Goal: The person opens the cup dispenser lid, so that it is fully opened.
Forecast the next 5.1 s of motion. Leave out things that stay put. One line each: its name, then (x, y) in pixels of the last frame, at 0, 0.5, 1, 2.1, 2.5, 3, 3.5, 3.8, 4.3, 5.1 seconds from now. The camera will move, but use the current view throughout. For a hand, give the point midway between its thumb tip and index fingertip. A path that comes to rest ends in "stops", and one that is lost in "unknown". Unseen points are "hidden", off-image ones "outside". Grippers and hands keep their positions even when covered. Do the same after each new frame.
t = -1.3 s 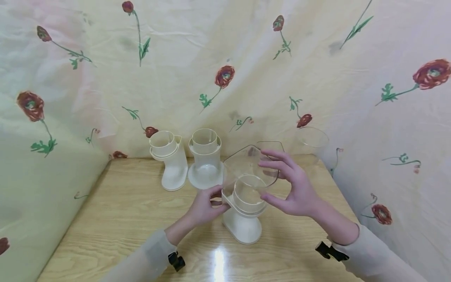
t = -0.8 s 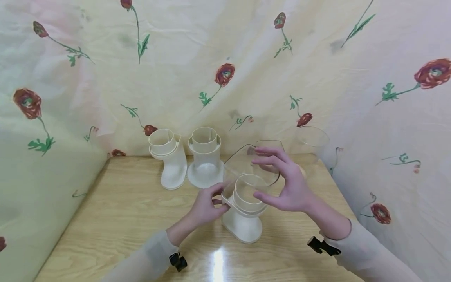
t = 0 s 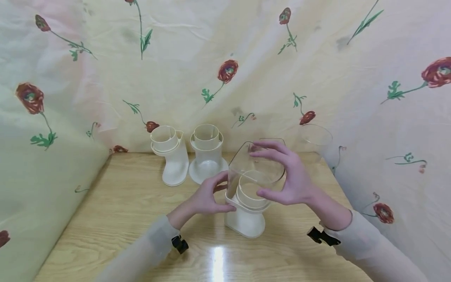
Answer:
right hand: (259, 172) (258, 171) (244, 169) (248, 168) (248, 169) (249, 166) (248, 168) (254, 169) (251, 167) (256, 170)

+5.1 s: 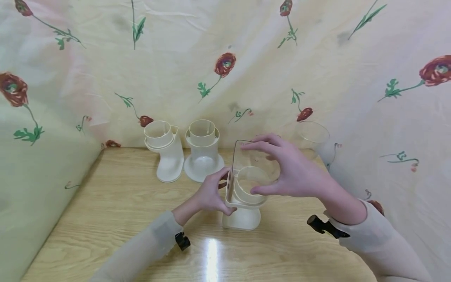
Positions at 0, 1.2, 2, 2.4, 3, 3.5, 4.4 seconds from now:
clear plastic dispenser cover: (254, 169) (255, 168) (254, 167) (256, 167) (252, 167) (251, 167) (252, 157)
left hand: (245, 192) (243, 193) (242, 192) (242, 189) (234, 187) (231, 190) (231, 183)
right hand: (254, 169) (255, 169) (262, 165) (268, 164) (269, 165) (268, 167) (264, 157)

